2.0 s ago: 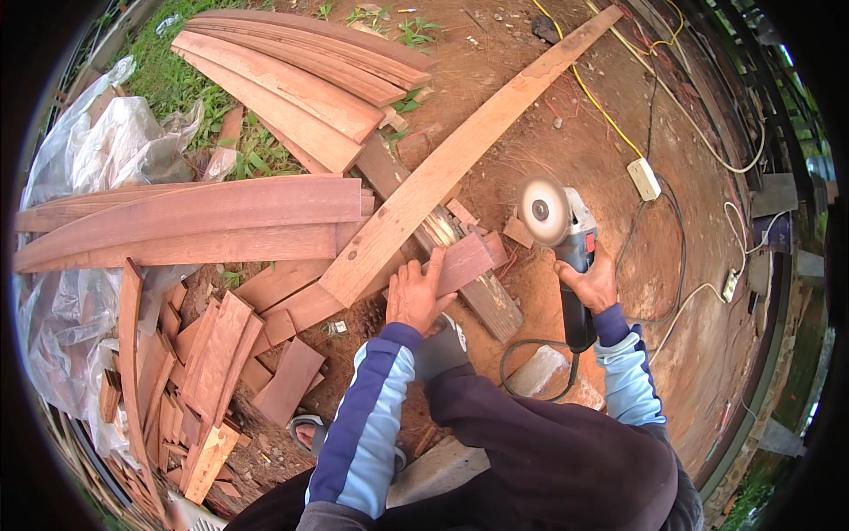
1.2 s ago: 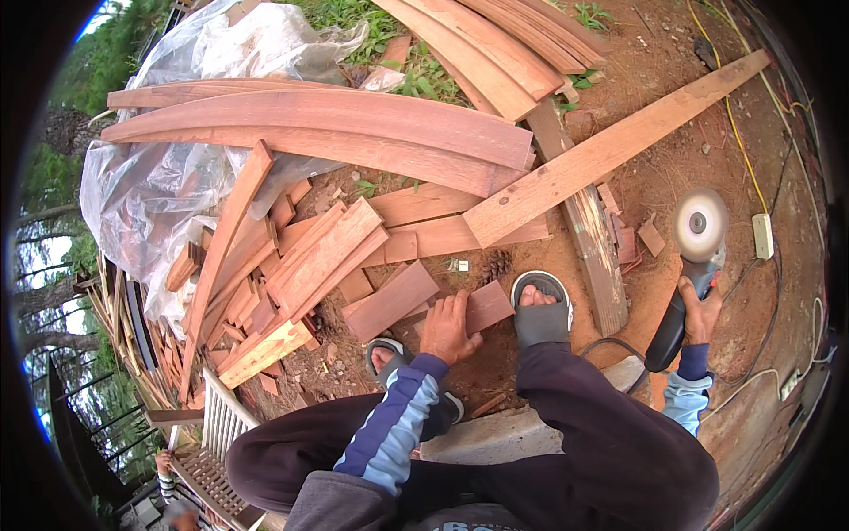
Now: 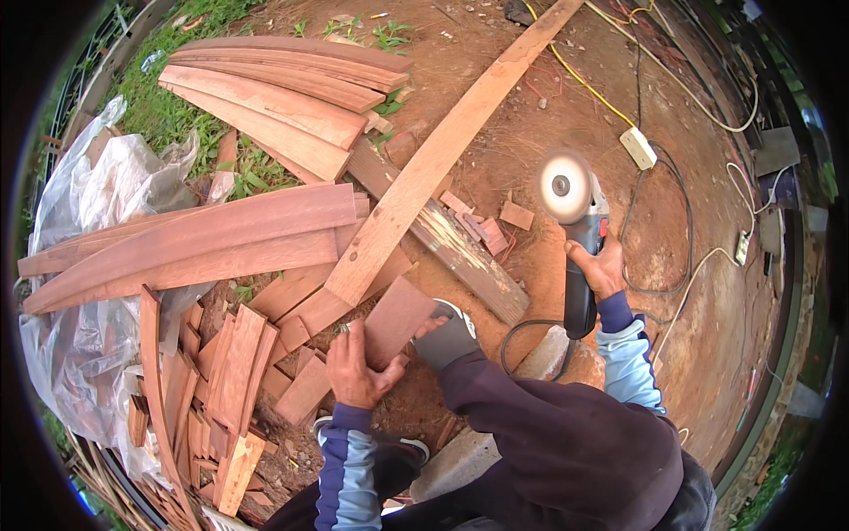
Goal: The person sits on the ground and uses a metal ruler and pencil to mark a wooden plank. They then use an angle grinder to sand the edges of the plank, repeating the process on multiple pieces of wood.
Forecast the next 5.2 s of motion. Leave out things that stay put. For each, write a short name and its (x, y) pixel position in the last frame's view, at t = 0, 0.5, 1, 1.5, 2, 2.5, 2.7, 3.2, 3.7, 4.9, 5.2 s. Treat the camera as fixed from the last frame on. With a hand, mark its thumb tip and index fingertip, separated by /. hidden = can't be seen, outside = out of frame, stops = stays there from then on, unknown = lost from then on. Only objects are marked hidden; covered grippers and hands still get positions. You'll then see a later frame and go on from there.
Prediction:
angle grinder: (581, 236) (583, 245) (574, 252) (564, 255) (562, 258) stops
short reddish-brown plank: (391, 325) (461, 257) (465, 253) stops
left hand: (393, 358)/(360, 321) (451, 295)/(431, 255) (458, 287)/(438, 243) stops
right hand: (570, 242)/(582, 230) (572, 251)/(583, 235) (563, 267)/(583, 242) (560, 279)/(580, 251) (561, 283)/(578, 252) (560, 282)/(578, 252) stops

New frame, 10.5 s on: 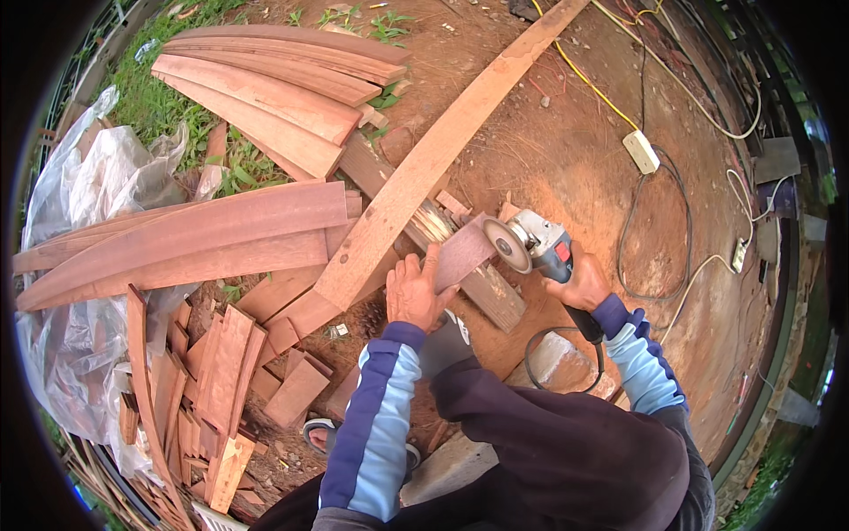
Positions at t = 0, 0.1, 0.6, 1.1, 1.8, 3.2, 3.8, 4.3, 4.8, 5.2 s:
angle grinder: (550, 255) (551, 254) (551, 255) (549, 252) (547, 253) (547, 244) (546, 244) (545, 242) (544, 241) (560, 230)
short reddish-brown plank: (459, 255) (458, 255) (453, 256) (451, 258) (453, 255) (438, 262) (434, 264) (433, 264) (431, 265) (425, 267)
right hand: (548, 280)/(566, 251) (548, 280)/(567, 252) (548, 281)/(567, 256) (546, 278)/(565, 252) (547, 278)/(563, 252) (542, 272)/(562, 247) (542, 271)/(562, 246) (541, 269)/(561, 243) (539, 268)/(560, 243) (556, 251)/(573, 227)

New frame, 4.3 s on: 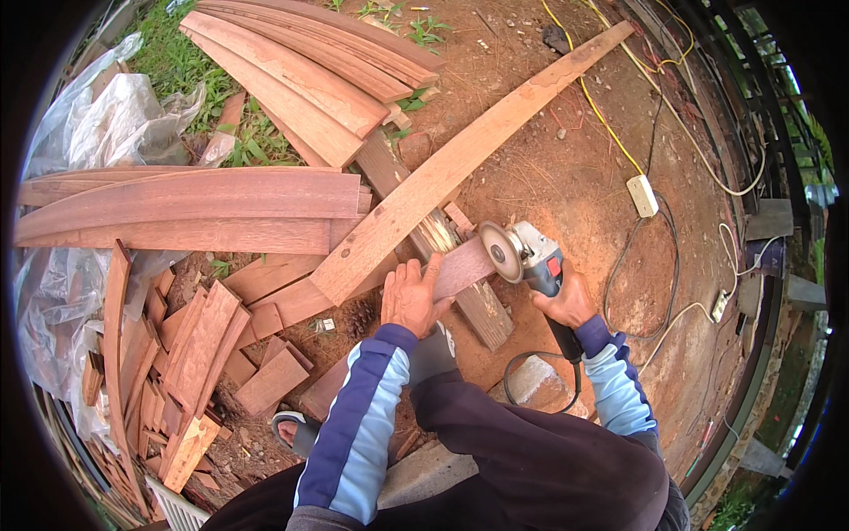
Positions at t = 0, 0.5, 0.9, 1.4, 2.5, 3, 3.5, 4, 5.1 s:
angle grinder: (541, 268) (540, 267) (557, 258) (575, 255) (598, 273) (604, 276) (602, 278) (611, 278) (605, 215)
short reddish-brown plank: (455, 272) (455, 272) (453, 271) (345, 375) hidden (338, 381) stops
bunch of narrow wood offcuts: hidden hidden (486, 249) (486, 249) (486, 249) (484, 266) (465, 237) (435, 251) (246, 505)
right hand: (534, 293)/(556, 272) (532, 292)/(555, 271) (551, 278)/(571, 257) (567, 263)/(579, 247) (592, 273)/(595, 269) (597, 278)/(600, 273) (595, 281)/(597, 277) (603, 278)/(609, 270) (576, 218)/(574, 229)

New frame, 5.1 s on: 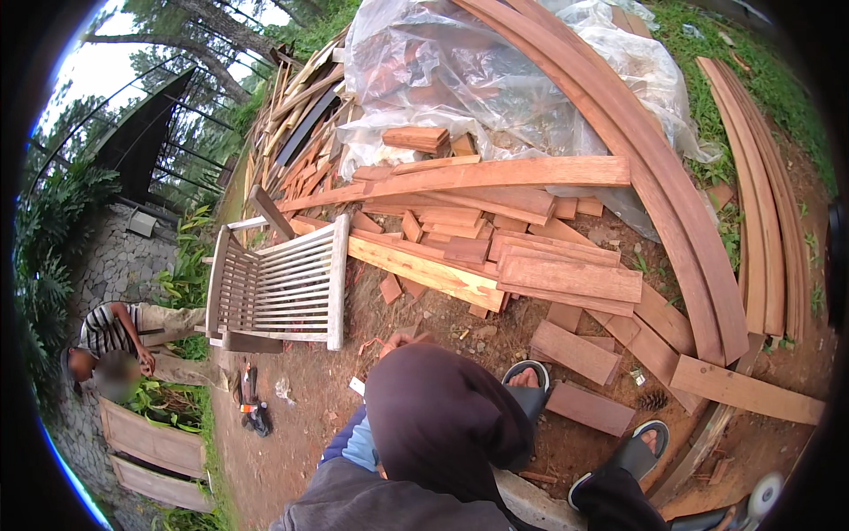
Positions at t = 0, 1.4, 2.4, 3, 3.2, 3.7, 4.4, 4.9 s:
angle grinder: (743, 515) outside outside outside outside outside (714, 525) (719, 521)
bunch of narrow wood offcuts: (402, 337) hidden hidden hidden hidden hidden (406, 296) (406, 296)
small square wood offcut: (719, 472) (719, 472) (719, 472) (722, 471) (720, 473) (661, 336) hidden hidden
left hand: (424, 350)/(414, 341) (705, 443)/(713, 438) (699, 462)/(712, 461) (699, 465)/(713, 474) (697, 469)/(717, 471) (622, 316)/(664, 310) (379, 316)/(374, 290) (472, 290)/(482, 276)
right hand: (739, 498)/(729, 503) outside outside outside outside outside (721, 520)/(713, 518) (721, 515)/(715, 516)

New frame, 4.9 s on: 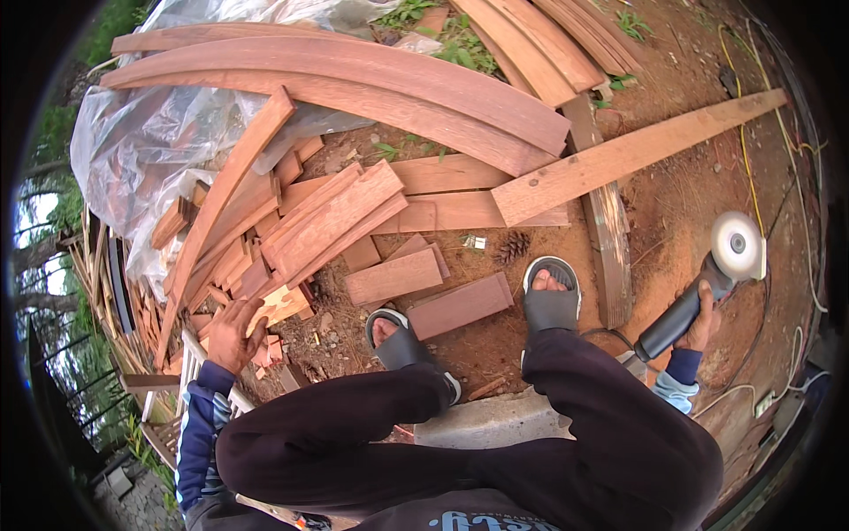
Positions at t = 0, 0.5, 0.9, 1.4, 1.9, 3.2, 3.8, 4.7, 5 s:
angle grinder: (710, 285) (697, 292) (689, 293) (689, 300) (682, 297) (670, 301) stops
short light-brown plank: (393, 277) (393, 277) (393, 276) (544, 274) (602, 244) stops
left hand: (263, 320)/(258, 303) (392, 308)/(391, 265) (380, 300)/(376, 258) (516, 301)/(522, 249) (581, 266)/(590, 222) (587, 264)/(596, 219) unknown
right hand: (706, 282)/(700, 283) (693, 288)/(688, 290) (689, 288)/(683, 289) (687, 298)/(681, 300) (674, 298)/(680, 292) (658, 322)/(680, 308) stops

